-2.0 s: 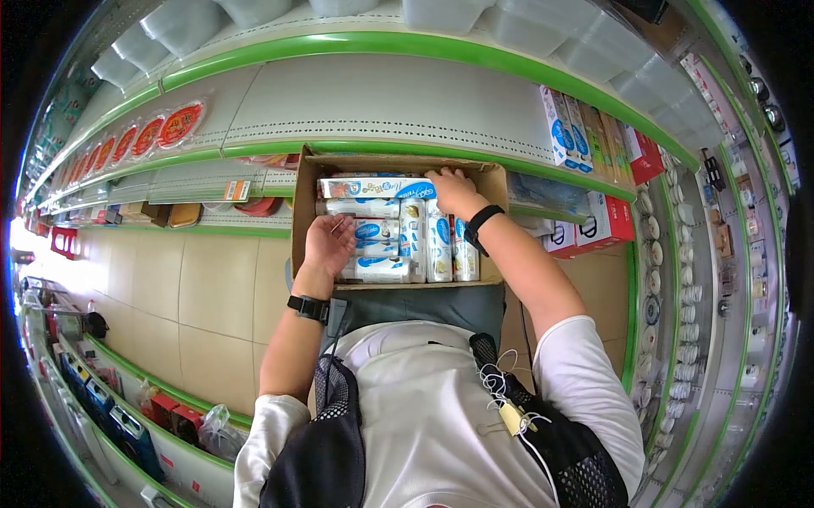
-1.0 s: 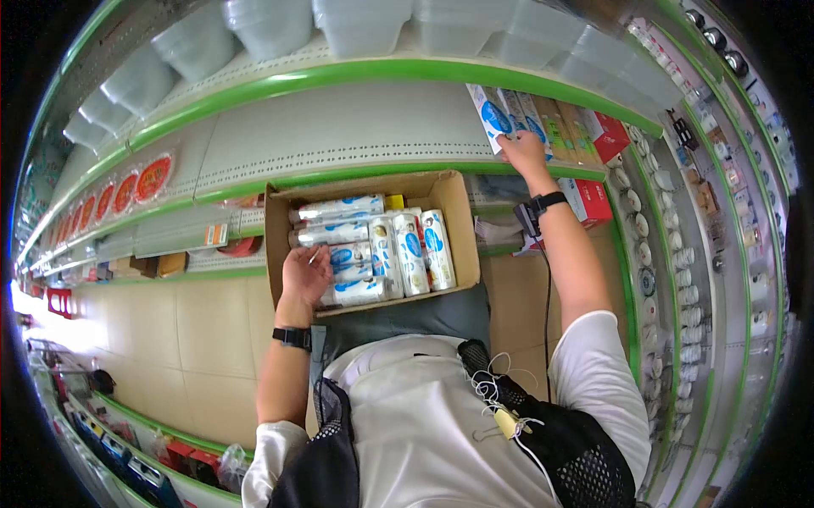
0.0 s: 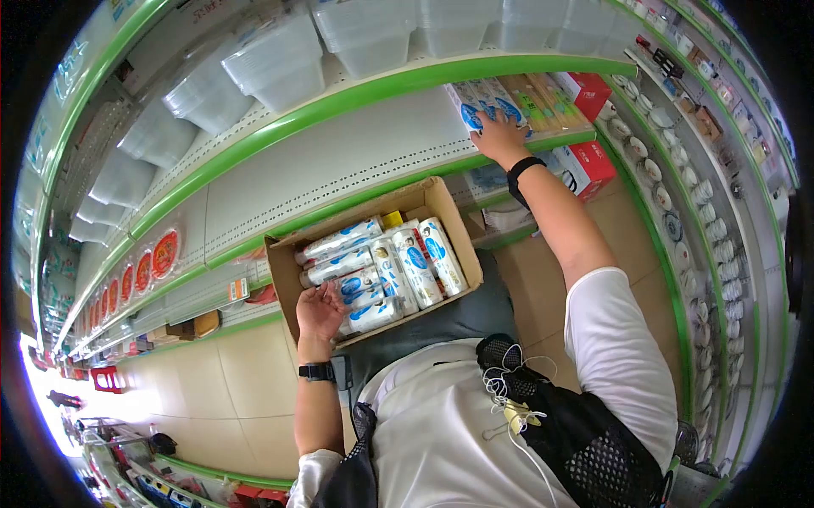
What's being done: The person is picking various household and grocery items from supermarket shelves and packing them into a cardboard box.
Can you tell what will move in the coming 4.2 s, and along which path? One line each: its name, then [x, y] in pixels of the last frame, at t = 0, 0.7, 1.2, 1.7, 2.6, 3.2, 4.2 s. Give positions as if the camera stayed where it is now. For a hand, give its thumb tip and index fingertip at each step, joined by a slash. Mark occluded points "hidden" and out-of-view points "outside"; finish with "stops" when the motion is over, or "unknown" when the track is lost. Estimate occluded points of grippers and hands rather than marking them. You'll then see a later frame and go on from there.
white roll of bags with blue label: [371, 316] [371, 316] [371, 316] [369, 312] [388, 210] [388, 221] [378, 283]
right hand: [476, 132]/[482, 110] [478, 137]/[481, 111] [382, 256]/[379, 246] [396, 309]/[384, 289] [431, 221]/[430, 193] [430, 233]/[432, 206] [416, 282]/[407, 256]

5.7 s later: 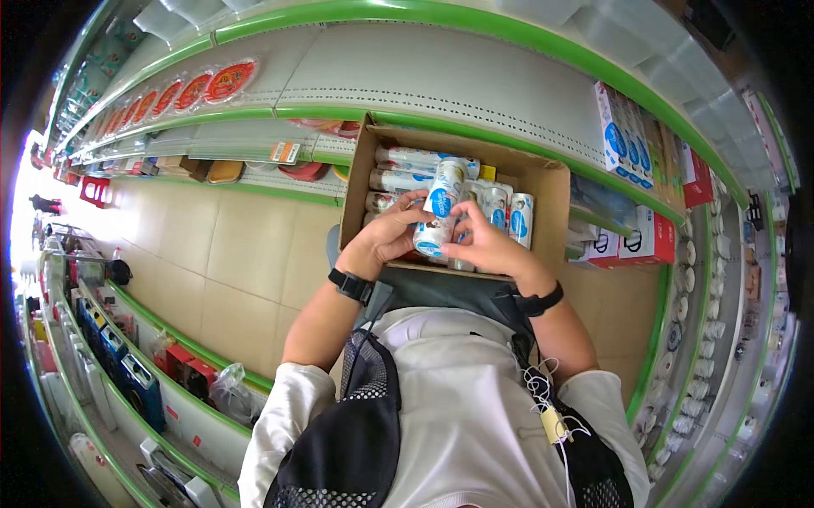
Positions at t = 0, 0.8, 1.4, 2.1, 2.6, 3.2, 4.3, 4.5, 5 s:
white roll of bags with blue label: [440, 203] [287, 67] [289, 70] [295, 63] [295, 63] [295, 63] [291, 59] [292, 59] [287, 64]
white roll of bags with blue label: [485, 228] [485, 228] [485, 228] [487, 208] [476, 124] [324, 54] [314, 62] stops
left hand: [433, 214]/[431, 191] [281, 73]/[278, 58] [278, 74]/[279, 66] [394, 167]/[404, 156] [435, 162]/[424, 138] [321, 73]/[297, 69] [302, 73]/[284, 65] [301, 76]/[279, 62] [310, 84]/[296, 71]
right hand: [446, 248]/[454, 213] [463, 185]/[471, 174] [463, 193]/[469, 172] [488, 191]/[493, 172] [531, 150]/[528, 136] [505, 178]/[505, 171] [497, 189]/[496, 182] stops

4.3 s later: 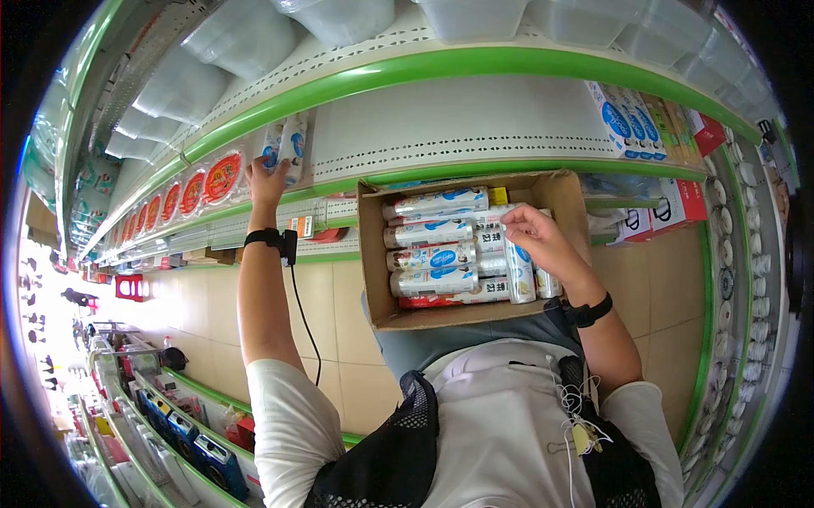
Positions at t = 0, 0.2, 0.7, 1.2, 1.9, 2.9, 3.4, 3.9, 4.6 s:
white roll of bags with blue label: [519, 262] [519, 262] [519, 262] [519, 262] [520, 265] [521, 227] [515, 245] [475, 225] [321, 135]
left hand: [286, 159]/[267, 154] [287, 163]/[260, 154] [297, 170]/[278, 162] [293, 175]/[273, 173] [437, 207]/[448, 208] [496, 278]/[489, 245] [481, 253]/[454, 184] [439, 250]/[422, 208] [329, 158]/[296, 149]
right hand: [507, 231]/[505, 222] [508, 232]/[506, 224] [506, 234]/[504, 227] [508, 238]/[505, 230] [492, 221]/[495, 210] [563, 209]/[558, 166] [523, 256]/[506, 204] [536, 207]/[532, 179] [538, 224]/[534, 209]

